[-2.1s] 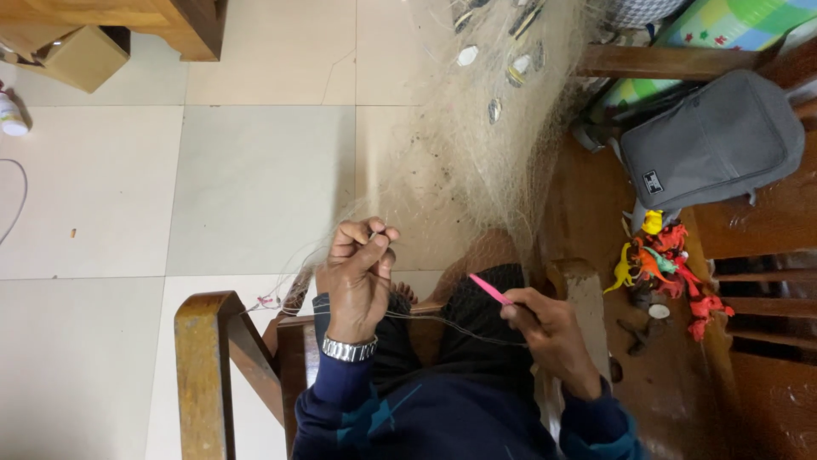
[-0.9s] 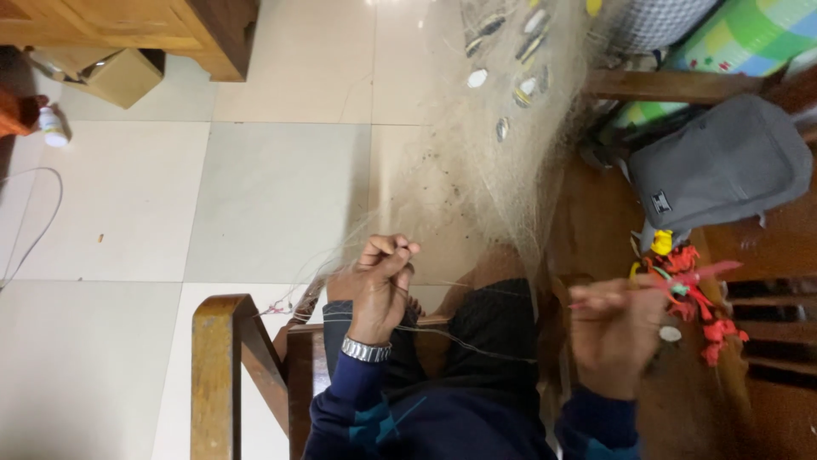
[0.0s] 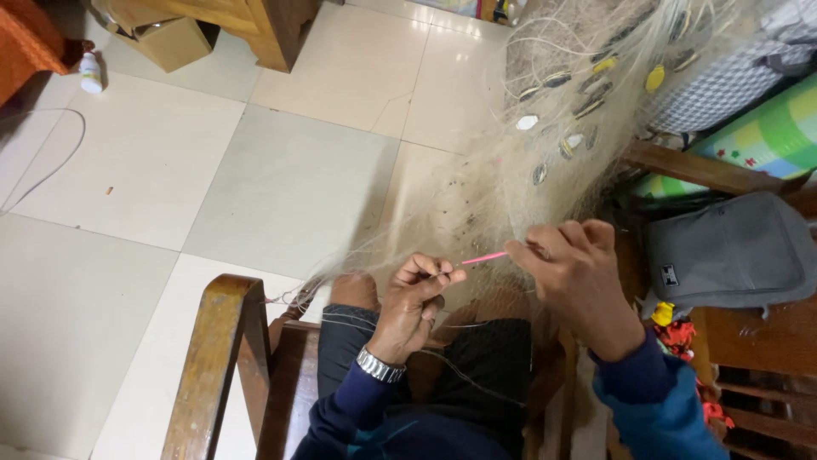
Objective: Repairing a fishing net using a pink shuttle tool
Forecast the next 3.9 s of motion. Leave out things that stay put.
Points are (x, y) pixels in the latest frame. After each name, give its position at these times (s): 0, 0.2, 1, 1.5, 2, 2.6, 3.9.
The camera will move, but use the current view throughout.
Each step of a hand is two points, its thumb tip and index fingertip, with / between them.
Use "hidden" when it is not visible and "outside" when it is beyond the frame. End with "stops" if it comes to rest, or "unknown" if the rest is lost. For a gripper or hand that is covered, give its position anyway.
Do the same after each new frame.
pink netting shuttle: (508, 253) (510, 235) (472, 274) (457, 281) (438, 441) (466, 405) (290, 346)
translucent fishing net with floats: (536, 166) (538, 165) (538, 167) (531, 170) (520, 171) (513, 173) (482, 161)
left hand: (447, 279)/(433, 277) (448, 280)/(436, 277) (447, 278)/(433, 276) (453, 288)/(442, 282) (445, 294)/(435, 278) (444, 292)/(434, 282) (416, 284)/(405, 275)
right hand: (528, 246)/(513, 250) (502, 248)/(486, 246) (473, 280)/(461, 276) (452, 289)/(453, 281) (445, 436)/(447, 433) (475, 413)/(471, 402) (324, 348)/(315, 340)

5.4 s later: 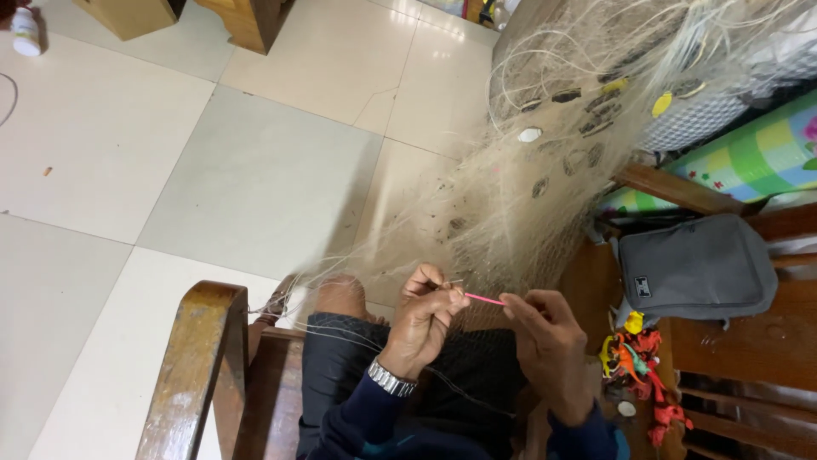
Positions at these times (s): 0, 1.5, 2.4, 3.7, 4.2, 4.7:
pink netting shuttle: (498, 303) (510, 306) (526, 291) hidden hidden hidden
left hand: (459, 297)/(440, 286) (479, 302)/(460, 300) (478, 304)/(459, 298) (461, 314)/(440, 304) (430, 308)/(428, 299) (442, 321)/(433, 313)
right hand: (511, 311)/(503, 298) (539, 305)/(506, 298) (525, 291)/(511, 292) unknown

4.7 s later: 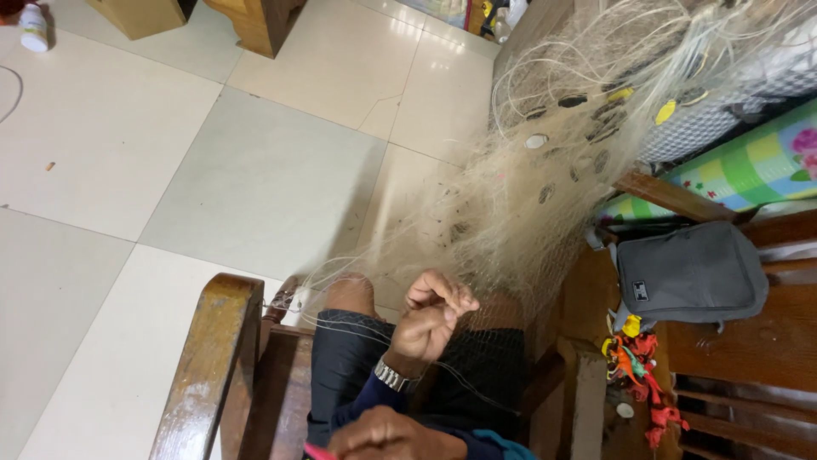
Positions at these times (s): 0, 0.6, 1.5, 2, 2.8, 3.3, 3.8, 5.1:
pink netting shuttle: hidden (269, 427) (530, 280) (527, 282) (459, 318) (561, 417) outside (579, 374)
translucent fishing net with floats: (539, 185) (535, 182) (545, 183) (544, 184) (548, 187) (559, 189) (571, 196) (590, 191)
left hand: (458, 312)/(449, 304) (467, 316)/(462, 317) (456, 293)/(465, 307) (456, 294)/(464, 306) (476, 310)/(475, 305) (481, 303)/(479, 317) (480, 308)/(472, 312) (475, 303)/(463, 296)

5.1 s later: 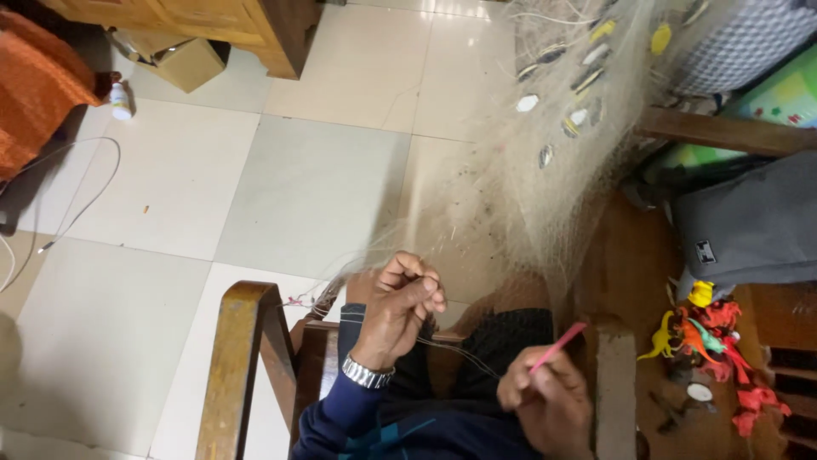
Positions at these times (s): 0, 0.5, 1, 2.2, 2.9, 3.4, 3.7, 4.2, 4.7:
pink netting shuttle: (555, 349) (601, 324) (573, 340) (551, 272) (465, 300) (391, 455) hidden hidden hidden
translucent fishing net with floats: (543, 151) (535, 150) (525, 154) (493, 164) (500, 161) (495, 164) stops
left hand: (435, 284)/(423, 278) (400, 256)/(390, 250) (425, 283)/(417, 275) (452, 318)/(442, 299) (456, 309)/(452, 288) (450, 302)/(439, 287) (454, 298)/(444, 287) (446, 297)/(434, 285) (454, 300)/(434, 283)
right hand: (538, 372)/(524, 368) (578, 342)/(568, 326) (564, 350)/(553, 330) (580, 265)/(563, 266) (491, 277)/(466, 276) (410, 450)/(400, 442) outside outside outside

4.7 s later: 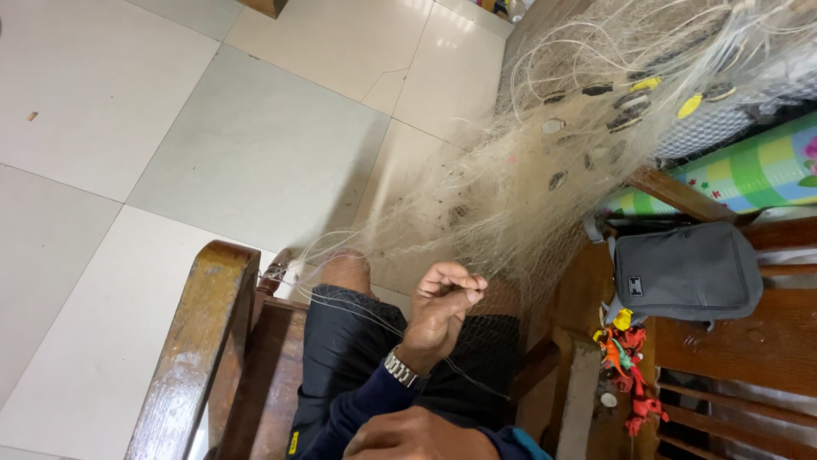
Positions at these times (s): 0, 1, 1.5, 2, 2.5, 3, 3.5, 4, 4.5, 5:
pink netting shuttle: hidden (254, 397) (423, 323) (531, 276) (532, 296) (532, 293) (480, 393) (491, 336) (501, 284) (510, 237)
translucent fishing net with floats: (549, 175) (551, 166) (556, 163) (567, 162) stops
left hand: (478, 297)/(464, 277) (475, 281)/(456, 275) (474, 275)/(457, 274) (496, 294)/(478, 282) (496, 298)/(477, 282) (502, 302)/(486, 281) (497, 296)/(479, 281) (492, 312)/(473, 293) (503, 315)/(486, 306) (472, 288)/(472, 297)
right hand: outside (282, 389)/(263, 381) (304, 423)/(289, 414) (554, 281)/(543, 272) (546, 302)/(543, 289) (537, 291)/(537, 284) (472, 370)/(468, 382) (437, 457)/(439, 451) outside/(360, 453) (532, 259)/(516, 253)

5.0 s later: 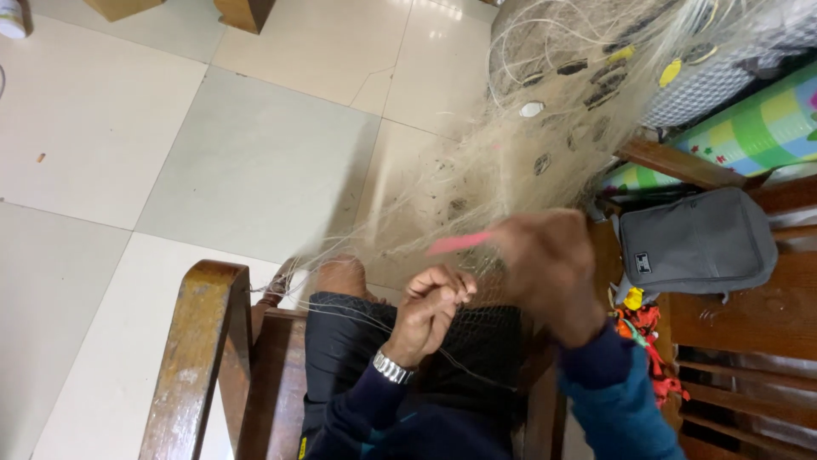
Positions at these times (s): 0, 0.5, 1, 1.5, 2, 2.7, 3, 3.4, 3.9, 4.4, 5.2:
pink netting shuttle: (475, 239) (502, 295) (508, 293) (486, 287) hidden hidden hidden hidden (563, 321) (588, 332) (598, 339)
translucent fishing net with floats: (534, 158) (539, 157) (545, 161) (545, 162) (548, 164) (548, 165) (550, 164) (548, 164) (535, 162) (534, 167) (545, 176)
left hand: (451, 292)/(453, 301) (451, 278)/(453, 293) (460, 280)/(460, 294) (464, 278)/(463, 285) (463, 278)/(469, 295) (476, 297)/(467, 289) (485, 305)/(481, 296) (503, 316)/(508, 304) (519, 324)/(515, 326) (487, 283)/(487, 285) (504, 310)/(511, 316)
right hand: (498, 260)/(482, 255) (514, 299)/(507, 290) (519, 296)/(511, 289) (509, 299)/(503, 280) (436, 457)/(413, 447) (384, 455)/outside outside (378, 457)/(354, 454) (545, 327)/(531, 308) (557, 319)/(561, 338) (564, 329)/(560, 340)

